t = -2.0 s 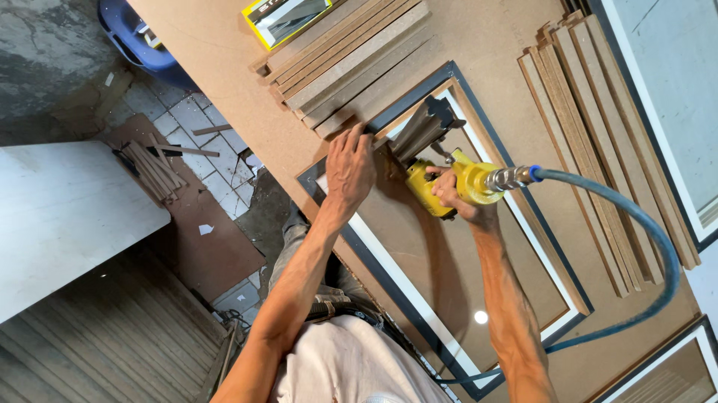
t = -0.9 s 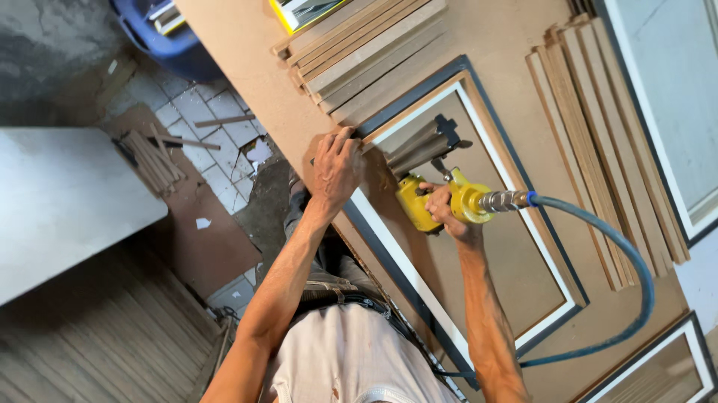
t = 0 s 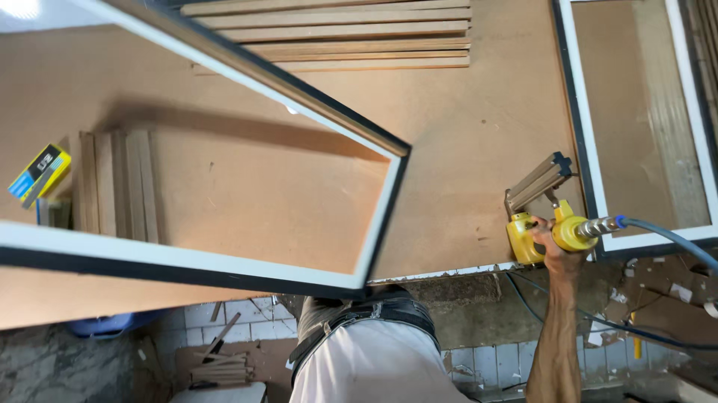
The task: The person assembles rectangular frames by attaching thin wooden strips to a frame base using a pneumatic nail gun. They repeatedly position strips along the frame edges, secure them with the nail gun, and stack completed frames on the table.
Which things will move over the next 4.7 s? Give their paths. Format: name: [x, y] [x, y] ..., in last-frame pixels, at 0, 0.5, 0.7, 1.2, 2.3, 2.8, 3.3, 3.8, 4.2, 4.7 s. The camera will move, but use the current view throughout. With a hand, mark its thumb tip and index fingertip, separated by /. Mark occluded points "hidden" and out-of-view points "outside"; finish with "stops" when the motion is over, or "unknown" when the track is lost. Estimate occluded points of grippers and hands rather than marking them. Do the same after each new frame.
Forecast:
yellow pneumatic nail gun: [546, 218] [544, 213] [557, 219] [560, 228] [554, 222] [558, 219] [473, 157] [471, 157] [449, 166] [399, 167]
black and white glazed frame: [191, 151] [386, 107] [351, 186] [318, 205] stops
short wooden strip: [303, 181] [434, 163] [495, 155] [473, 182] stops
left hand: [94, 182]/[63, 149] [415, 20]/[422, 17] [505, 136]/[499, 147] [350, 82]/[356, 69] [330, 146]/[332, 137] [331, 144]/[331, 135] [336, 146]/[335, 139] [338, 148]/[337, 141] [337, 148]/[338, 142] [344, 147]/[345, 140]
right hand: [541, 229]/[553, 221] [543, 218]/[558, 207] [552, 231]/[558, 230] [566, 240]/[572, 241] [554, 228]/[561, 229] [556, 229]/[562, 231] [471, 166]/[480, 158] [470, 165]/[480, 157] [447, 178]/[456, 168] [397, 183]/[400, 177]

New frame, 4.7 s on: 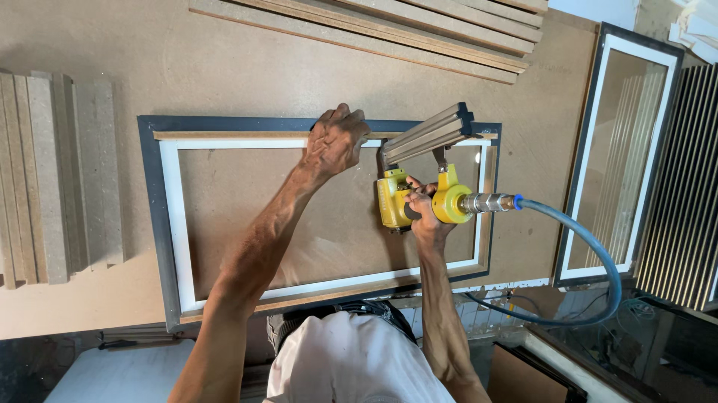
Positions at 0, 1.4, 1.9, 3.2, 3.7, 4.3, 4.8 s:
yellow pneumatic nail gun: [424, 181] [303, 184] [368, 181] [345, 164] [269, 118] [264, 117] [242, 215]
long wooden strip: [328, 135] [333, 133] [362, 135] stops
short wooden strip: hidden hidden hidden [206, 177] [211, 178] [214, 176] [201, 194]
left hand: [361, 138]/[364, 130] [257, 137]/[265, 127] [276, 118]/[280, 95] [203, 182]/[189, 164] [211, 181]/[201, 170] [216, 180]/[206, 167] [212, 231]/[194, 221]
right hand: [417, 197]/[424, 193] [325, 200]/[336, 191] [386, 189]/[400, 176] [357, 170]/[358, 170] [304, 133]/[314, 132] [303, 132]/[311, 130] [284, 209]/[294, 214]

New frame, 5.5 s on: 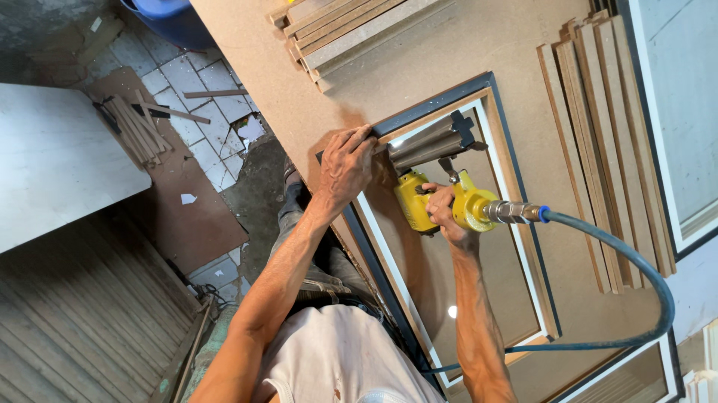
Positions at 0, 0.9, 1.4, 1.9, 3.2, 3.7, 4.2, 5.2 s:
yellow pneumatic nail gun: [440, 181] outside [506, 381] stops
black and white glazed frame: [440, 235] [396, 200] [433, 188] outside outside hidden hidden hidden
black and white glazed frame: [679, 112] [679, 112] [679, 112] [679, 112] [679, 112] [679, 112] outside [422, 178]
long wooden strip: [521, 218] [515, 186] [528, 152] outside hidden hidden hidden hidden
short wooden strip: [398, 132] [325, 25] [335, 20] outside hidden hidden hidden hidden
short wooden strip: [525, 347] [551, 401] [496, 322] outside hidden hidden hidden hidden
left hand: [366, 150]/[370, 138] [280, 71]/[281, 63] [326, 69]/[345, 33] outside unknown
right hand: [436, 208]/[443, 211] outside [368, 317]/[370, 303] outside [554, 266]/[554, 262] [649, 271]/[659, 276] [714, 240]/[706, 255] [456, 373]/[453, 366]

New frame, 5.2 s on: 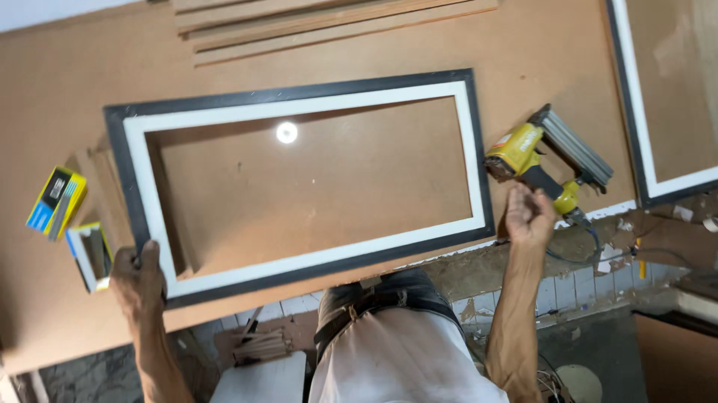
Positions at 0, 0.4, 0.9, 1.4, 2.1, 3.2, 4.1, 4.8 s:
yellow pneumatic nail gun: [546, 166] [557, 155] [605, 154] [576, 158] [583, 186] [500, 90] [425, 111] [403, 122]
black and white glazed frame: [309, 182] [362, 169] [348, 176] stops
long wooden strip: [346, 34] [346, 34] [346, 34] [344, 54] [344, 105] [332, 108] stops
left hand: [151, 246]/[148, 263] [205, 250]/[204, 251] [314, 94]/[313, 82] [354, 58]/[349, 46] [359, 110]/[362, 98] [365, 112]/[364, 101] [365, 113]/[367, 106] [365, 103]/[370, 100]
right hand: [541, 190]/[535, 186] [581, 149]/[577, 150] [602, 181]/[609, 184] [564, 201]/[573, 201] [568, 226]/[576, 230] [506, 128]/[515, 115] [438, 150]/[448, 138] [421, 157]/[430, 144]

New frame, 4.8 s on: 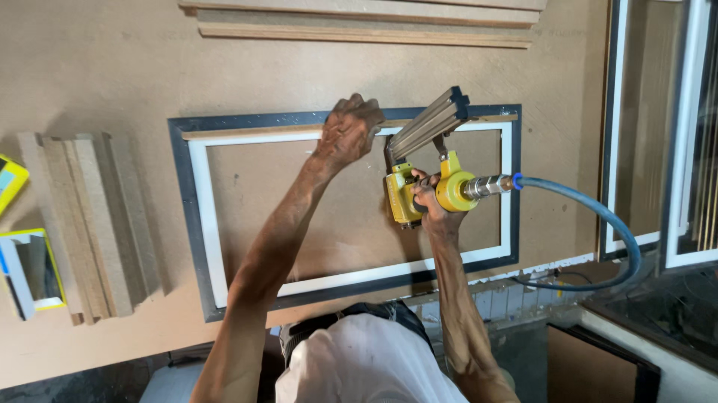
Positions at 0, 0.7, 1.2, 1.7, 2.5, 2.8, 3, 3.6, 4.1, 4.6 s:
yellow pneumatic nail gun: [429, 168] [336, 174] [338, 175] [318, 147] [297, 150] [273, 135] [250, 124] [242, 123] [264, 195] [256, 204]
short wooden strip: hidden hidden hidden [122, 207] [202, 197] [200, 203] [199, 202] [204, 202] [206, 217] [205, 218]
left hand: [373, 122]/[379, 119] [272, 137]/[282, 128] [274, 129]/[283, 124] [136, 214]/[108, 200] [213, 203]/[194, 189] [206, 202]/[189, 191] [207, 198]/[194, 191] [213, 200]/[205, 194] [221, 242]/[204, 230] [220, 244]/[205, 234]
right hand: [423, 190]/[435, 180] [330, 190]/[336, 184] [336, 194]/[347, 180] [321, 161]/[327, 151] [302, 164]/[306, 156] [294, 153]/[301, 150] [274, 147]/[279, 142] [267, 142]/[276, 138] [283, 209]/[291, 210] [281, 215]/[292, 218]

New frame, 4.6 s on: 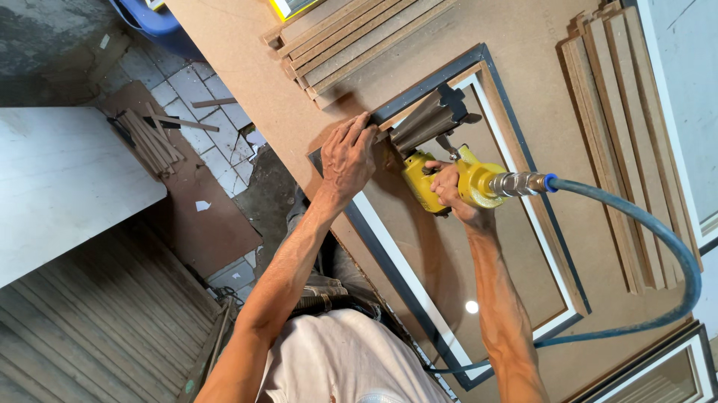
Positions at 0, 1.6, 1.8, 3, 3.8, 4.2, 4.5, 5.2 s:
yellow pneumatic nail gun: [443, 162] outside outside [529, 363] [521, 379] [510, 383] [510, 373] [536, 335]
black and white glazed frame: [451, 218] hidden hidden [493, 237] stops
long wooden strip: [530, 190] hidden hidden [427, 299] stops
long wooden strip: hidden hidden hidden [576, 175] [495, 192] [483, 197] stops
short wooden strip: [395, 121] hidden hidden [538, 341] [538, 341] [538, 341] [538, 341] hidden
right hand: [441, 188]/[448, 199] outside outside [508, 362]/[512, 372] [499, 388]/[499, 396] [491, 391]/[490, 397] [491, 379]/[494, 385] [519, 337]/[529, 345]

